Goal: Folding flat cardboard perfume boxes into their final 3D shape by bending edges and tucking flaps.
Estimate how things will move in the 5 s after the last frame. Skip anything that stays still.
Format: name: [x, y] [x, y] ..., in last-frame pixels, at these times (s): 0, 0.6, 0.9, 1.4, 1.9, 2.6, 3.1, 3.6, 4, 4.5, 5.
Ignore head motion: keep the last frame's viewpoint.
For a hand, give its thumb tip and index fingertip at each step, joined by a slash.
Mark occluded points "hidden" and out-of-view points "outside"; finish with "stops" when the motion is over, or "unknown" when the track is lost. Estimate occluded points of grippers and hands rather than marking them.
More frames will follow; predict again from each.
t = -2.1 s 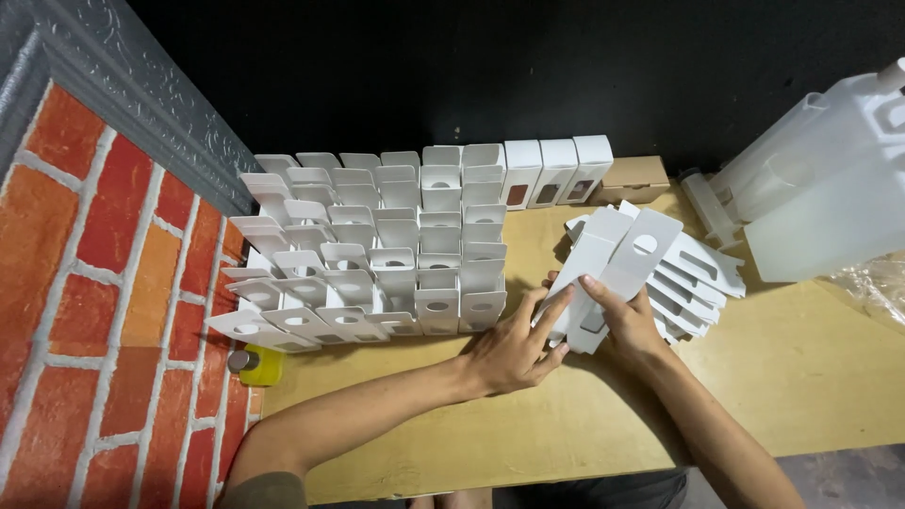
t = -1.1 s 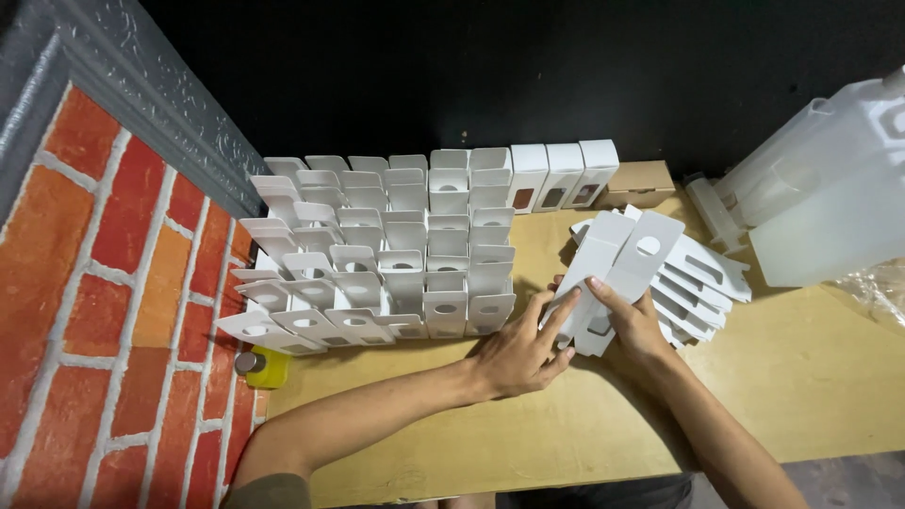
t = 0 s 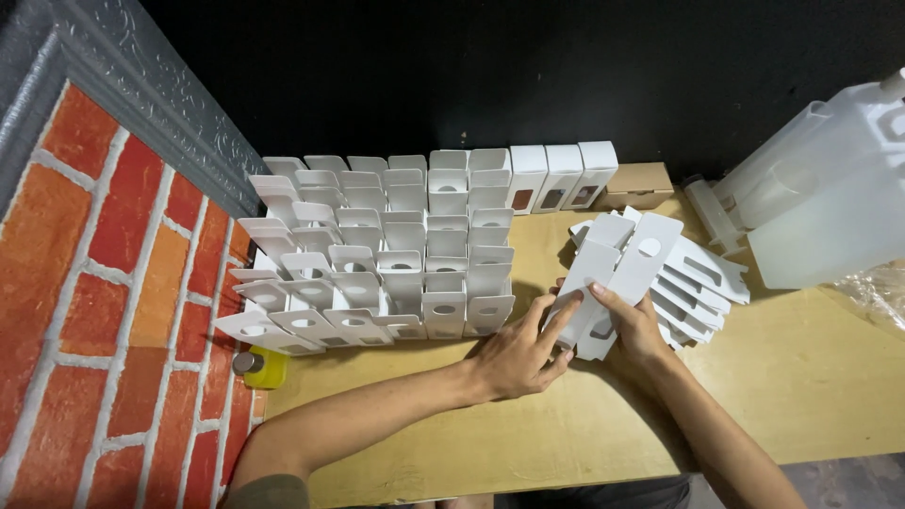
left hand: [565, 354]/[579, 297] [564, 353]/[578, 299] [565, 353]/[578, 299] [566, 354]/[576, 295] [564, 356]/[577, 296] [577, 372]/[578, 317] [578, 372]/[583, 312] [568, 372]/[575, 305] [573, 370]/[582, 317] stops
right hand: [577, 286]/[596, 257] [578, 289]/[597, 255] [573, 289]/[596, 252] [571, 280]/[584, 252] [578, 284]/[588, 250] [580, 305]/[580, 271] [576, 310]/[575, 277] [572, 303]/[575, 270] [574, 315]/[584, 270] [569, 324]/[578, 282] [569, 323]/[578, 283]

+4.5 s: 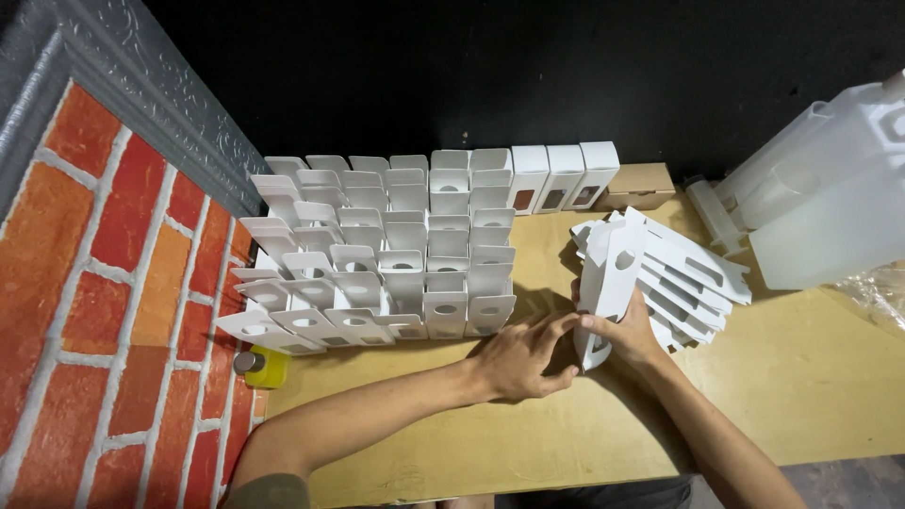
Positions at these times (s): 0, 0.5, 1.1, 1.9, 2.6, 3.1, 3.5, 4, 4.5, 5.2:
white cardboard perfume box: [608, 288] [608, 288] [608, 288] [611, 289] [610, 286] [614, 274] stops
left hand: [576, 369]/[584, 318] [575, 371]/[585, 318] [573, 369]/[585, 318] [573, 373]/[588, 322] [571, 373]/[583, 319] [575, 371]/[585, 301] stops
right hand: [572, 324]/[581, 283] [573, 323]/[581, 283] [573, 323]/[581, 280] [584, 322]/[612, 267] [597, 302]/[616, 261] [628, 262]/[630, 247] [614, 262]/[630, 244] [615, 271]/[615, 254] [606, 266]/[610, 265] [616, 272]/[606, 261]

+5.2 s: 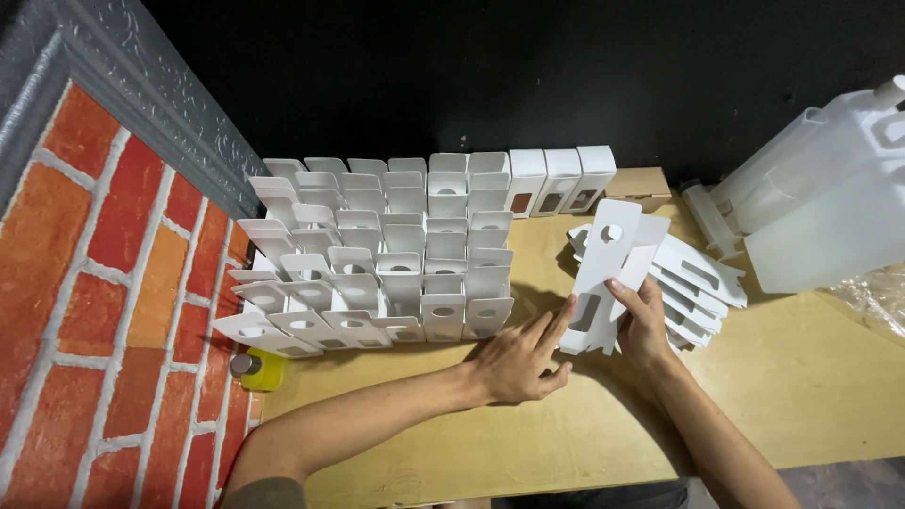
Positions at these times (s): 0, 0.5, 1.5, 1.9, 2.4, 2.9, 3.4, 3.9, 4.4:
white cardboard perfume box: [608, 277] [609, 277] [592, 290] [593, 288] [592, 288] [592, 288] [592, 287] [605, 294] [615, 286]
left hand: [567, 366]/[578, 301] [566, 364]/[576, 298] [579, 365]/[577, 308] [578, 363]/[577, 307] [577, 360]/[577, 310] [576, 360]/[576, 313] [577, 359]/[577, 311] [578, 351]/[579, 302] [575, 350]/[564, 290]
right hand: [613, 275]/[603, 264] [622, 274]/[606, 259] [607, 287]/[603, 261] [603, 290]/[601, 267] [603, 290]/[603, 268] [605, 289]/[603, 267] [604, 290]/[604, 268] [626, 326]/[586, 266] [568, 300]/[579, 298]

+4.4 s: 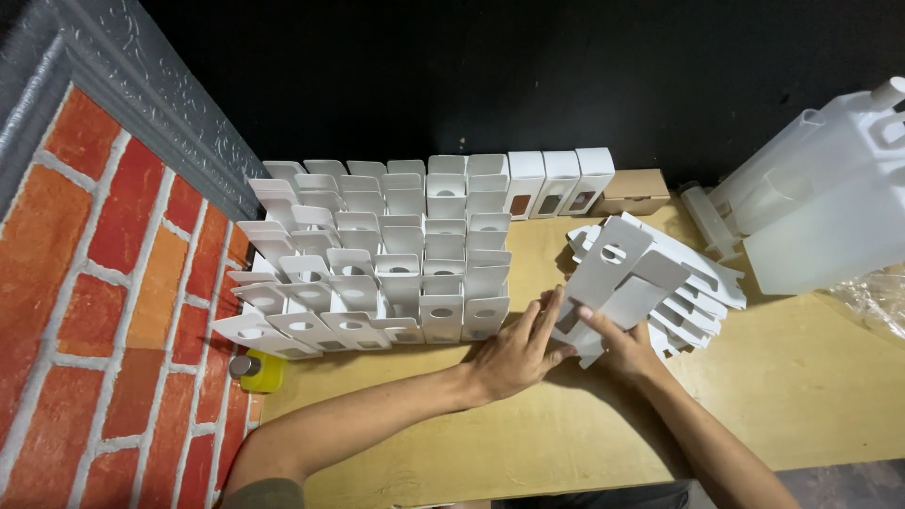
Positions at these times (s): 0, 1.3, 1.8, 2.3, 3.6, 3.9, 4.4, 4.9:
white cardboard perfume box: [614, 287] [624, 281] [601, 283] [603, 271] [597, 277] [603, 282] [595, 286] [591, 280]
left hand: [574, 351]/[562, 291] [566, 367]/[576, 310] [561, 364]/[571, 308] [561, 360]/[574, 296] [568, 361]/[556, 281] [574, 355]/[561, 288] [564, 352]/[571, 298] [559, 340]/[561, 278]
right hand: [567, 301]/[577, 299] [570, 314]/[601, 275] [599, 265]/[605, 268] [598, 269]/[602, 261] [642, 271]/[586, 257] [647, 282]/[569, 264] [599, 304]/[585, 292] [578, 290]/[573, 295]

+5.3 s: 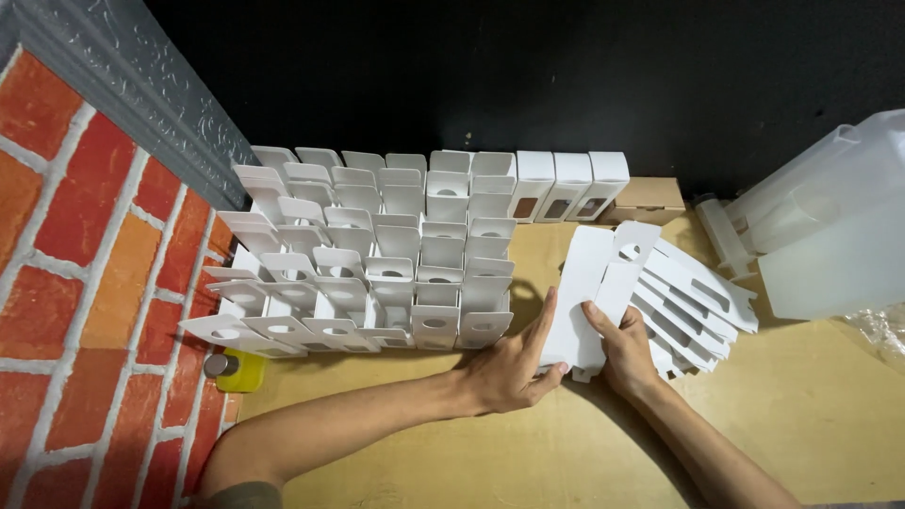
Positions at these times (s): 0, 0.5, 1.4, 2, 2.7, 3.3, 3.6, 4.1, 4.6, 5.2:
white cardboard perfume box: [595, 298] [592, 298] [593, 301] [588, 295] [575, 285] [577, 281] [576, 287] [571, 289] [571, 286] [572, 277]
left hand: [562, 365]/[559, 285] [561, 369]/[555, 287] [560, 386]/[558, 294] [564, 385]/[574, 311] [547, 349]/[563, 295] [547, 371]/[564, 305] [555, 360]/[566, 304] [559, 366]/[566, 302] [557, 361]/[564, 299] [563, 356]/[560, 292]
right hand: [584, 297]/[575, 304] [589, 290]/[572, 301] [593, 302]/[577, 298] [595, 300]/[608, 247] [566, 356]/[590, 262] [577, 347]/[614, 255] [584, 360]/[586, 267] [570, 372]/[585, 264] [573, 362]/[585, 257] [576, 340]/[597, 261]

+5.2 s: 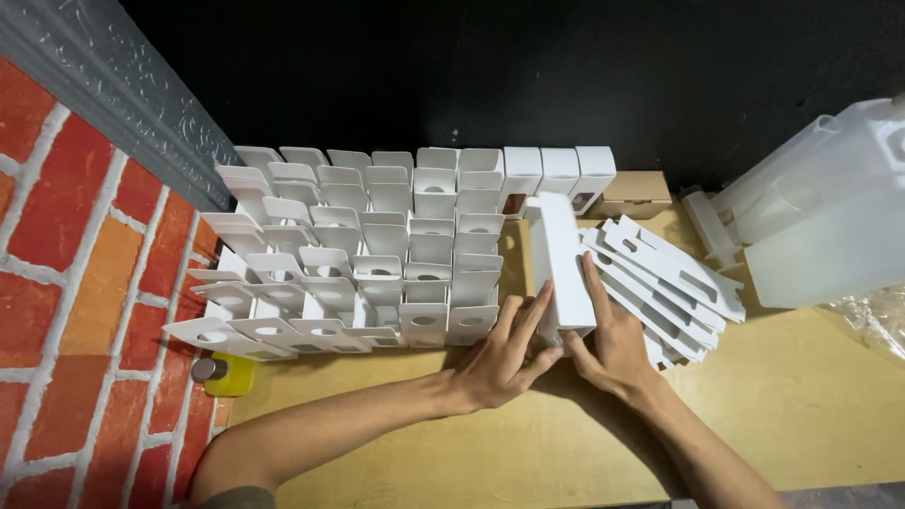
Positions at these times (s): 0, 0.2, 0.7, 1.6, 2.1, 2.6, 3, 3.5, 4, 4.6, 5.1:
left hand: [554, 349]/[550, 285] [552, 347]/[550, 286] [550, 341]/[548, 284] [547, 336]/[543, 280] [540, 334]/[545, 281] [544, 332]/[552, 282] [546, 321]/[562, 274] [528, 334]/[568, 312] [530, 335]/[573, 309] [534, 341]/[572, 309] [544, 335]/[575, 313]
right hand: [567, 333]/[586, 253] [573, 335]/[596, 260] [590, 335]/[600, 302] [582, 328]/[576, 321] [577, 328]/[576, 322] [587, 325]/[580, 327] [576, 330]/[580, 282] [585, 326]/[569, 290] [594, 328]/[565, 289] [587, 327]/[566, 290] [592, 319]/[571, 285]

